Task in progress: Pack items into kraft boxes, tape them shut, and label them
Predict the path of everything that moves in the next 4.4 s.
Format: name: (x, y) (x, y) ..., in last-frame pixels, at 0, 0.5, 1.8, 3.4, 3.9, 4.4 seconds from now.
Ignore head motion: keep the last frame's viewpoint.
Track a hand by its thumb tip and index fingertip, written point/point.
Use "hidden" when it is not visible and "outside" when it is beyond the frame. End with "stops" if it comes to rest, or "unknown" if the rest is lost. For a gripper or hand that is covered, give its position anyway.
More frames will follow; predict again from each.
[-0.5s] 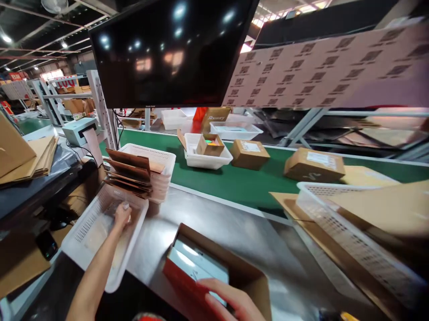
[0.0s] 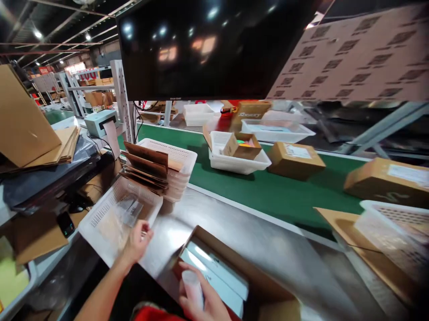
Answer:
small white bottle: (192, 289) (228, 315) outside outside (282, 316) hidden
clear plastic pouch: (126, 210) (132, 213) (303, 296) outside (302, 319) hidden
left hand: (147, 237)/(147, 233) (130, 220)/(126, 227) (281, 288)/(276, 285) (349, 318)/(348, 312) outside (135, 217)/(131, 206)
right hand: (181, 290)/(180, 264) (212, 311)/(206, 296) outside/(277, 285) (304, 307)/(290, 307) outside outside

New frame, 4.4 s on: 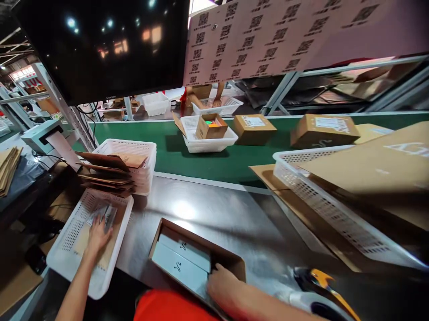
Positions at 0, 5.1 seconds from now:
left hand: (109, 227)/(104, 216) (177, 255)/(184, 251)

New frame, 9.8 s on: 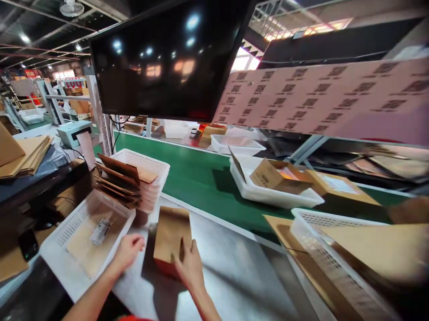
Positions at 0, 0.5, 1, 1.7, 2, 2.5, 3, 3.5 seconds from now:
small kraft box with white lettering: (172, 239) (193, 249) (225, 265) stops
white shipping label: (101, 231) (128, 244) (170, 263) outside outside outside outside outside

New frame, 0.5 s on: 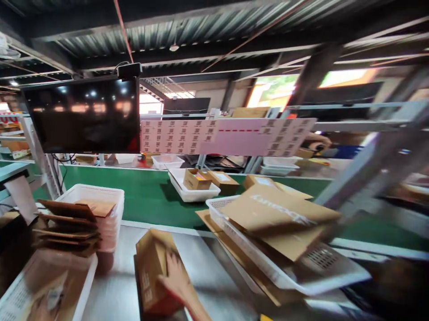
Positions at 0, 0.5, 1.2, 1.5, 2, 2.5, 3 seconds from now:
small kraft box with white lettering: (153, 273) (176, 275) stops
white shipping label: (84, 309) (131, 304) outside outside outside outside outside

